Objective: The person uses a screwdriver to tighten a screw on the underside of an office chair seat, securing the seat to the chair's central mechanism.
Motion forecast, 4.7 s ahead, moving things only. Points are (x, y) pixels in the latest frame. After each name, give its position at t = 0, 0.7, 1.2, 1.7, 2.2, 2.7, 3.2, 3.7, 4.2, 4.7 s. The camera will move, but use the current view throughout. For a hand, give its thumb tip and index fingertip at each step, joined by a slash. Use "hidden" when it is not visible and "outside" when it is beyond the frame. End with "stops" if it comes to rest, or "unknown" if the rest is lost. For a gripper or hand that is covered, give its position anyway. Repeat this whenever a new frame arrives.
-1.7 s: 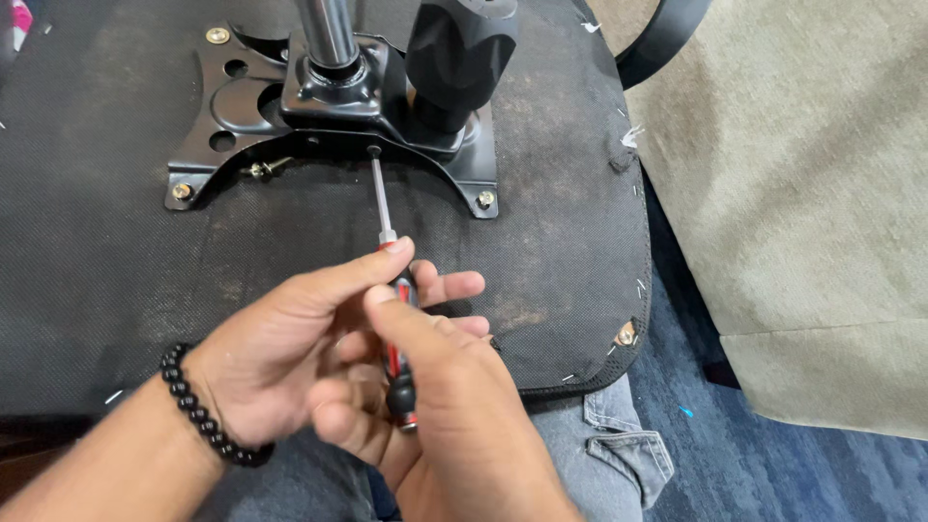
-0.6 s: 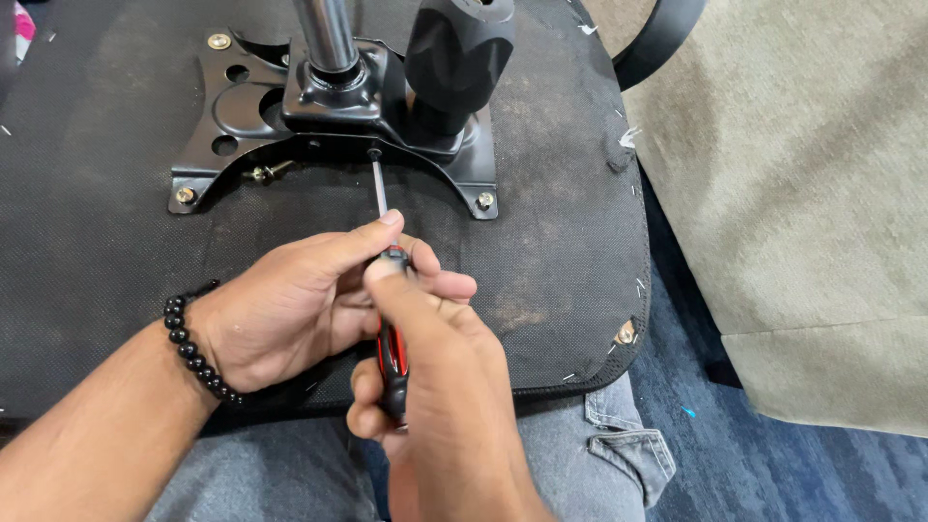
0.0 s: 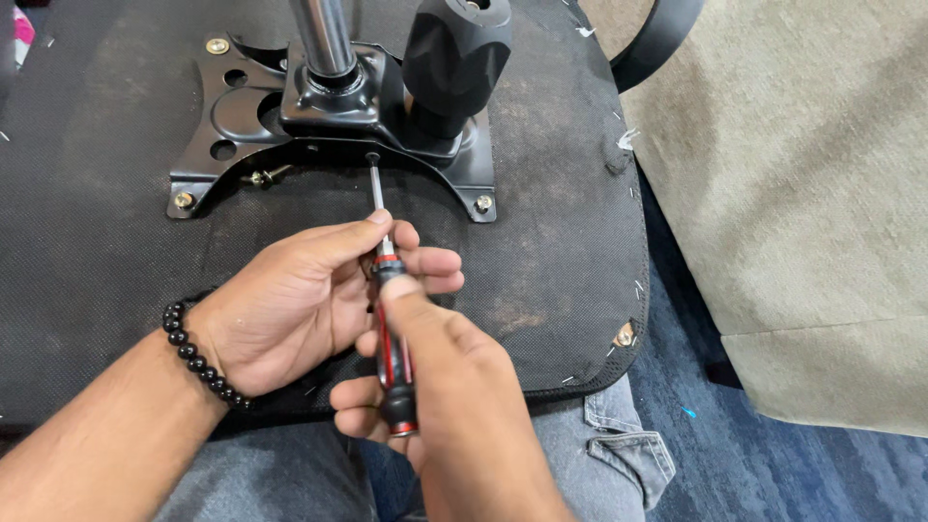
red and black screwdriver: (389, 278) (393, 293) (399, 291) (397, 295) (396, 294) (403, 267) (406, 295) (401, 292) (414, 290) (413, 282)
left hand: (374, 214)/(409, 244) (387, 188)/(424, 212) (408, 189)/(424, 212) (392, 198)/(407, 231) (390, 191)/(393, 233) (394, 189)/(396, 227) (378, 198)/(401, 235) (392, 204)/(403, 245) (385, 221)/(405, 240) (389, 214)/(409, 239)
right hand: (406, 288)/(375, 325) (427, 281)/(354, 315) (415, 268)/(384, 347) (409, 268)/(389, 344) (406, 253)/(376, 316) (400, 278)/(409, 320) (367, 315)/(414, 331) (367, 309)/(398, 330) (379, 307)/(409, 318) (395, 292)/(386, 316)

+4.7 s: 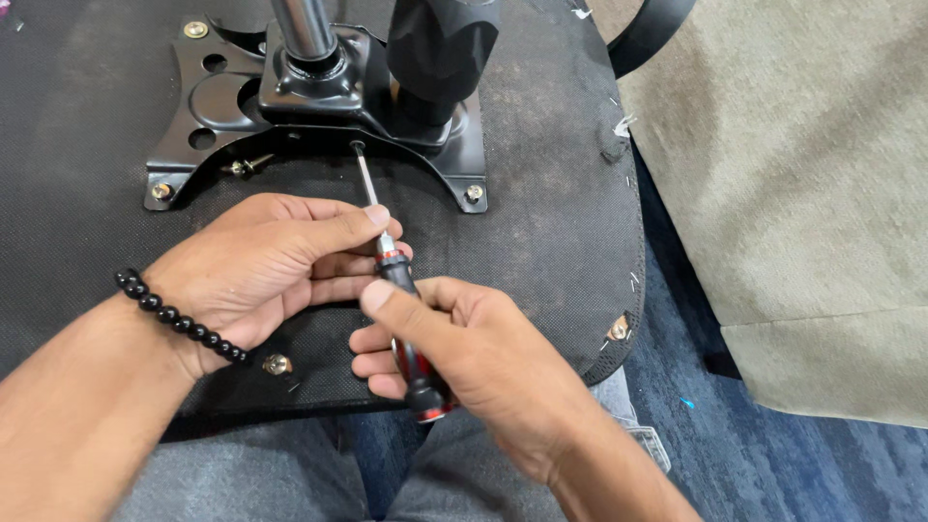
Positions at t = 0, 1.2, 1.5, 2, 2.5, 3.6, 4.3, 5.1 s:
red and black screwdriver: (399, 281) (374, 293) (375, 293) (378, 293) (405, 287) (410, 285) (421, 288) (396, 284)
left hand: (374, 212)/(395, 237) (366, 204)/(392, 236) (358, 202)/(390, 234) (363, 190)/(393, 226) (390, 195)/(407, 254) (414, 231)/(403, 270) (402, 252)/(411, 277) (404, 246)/(402, 281)
right hand: (378, 292)/(371, 316) (357, 311)/(379, 341) (352, 313)/(381, 338) (375, 293)/(382, 342) (411, 269)/(392, 326) (395, 297)/(417, 307) (411, 311)/(420, 311) (395, 293)/(381, 357)

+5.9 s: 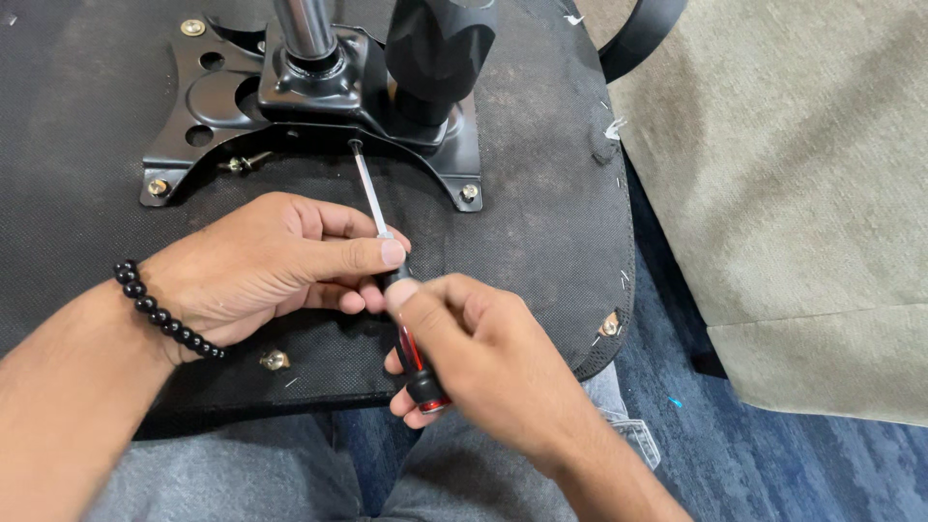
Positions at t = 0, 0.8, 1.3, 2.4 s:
left hand: (394, 248)/(404, 269) (387, 230)/(394, 264) (379, 224)/(394, 251) (415, 240)/(394, 272)
right hand: (397, 288)/(396, 328) (380, 307)/(404, 323) (384, 323)/(413, 320) (385, 299)/(401, 323)

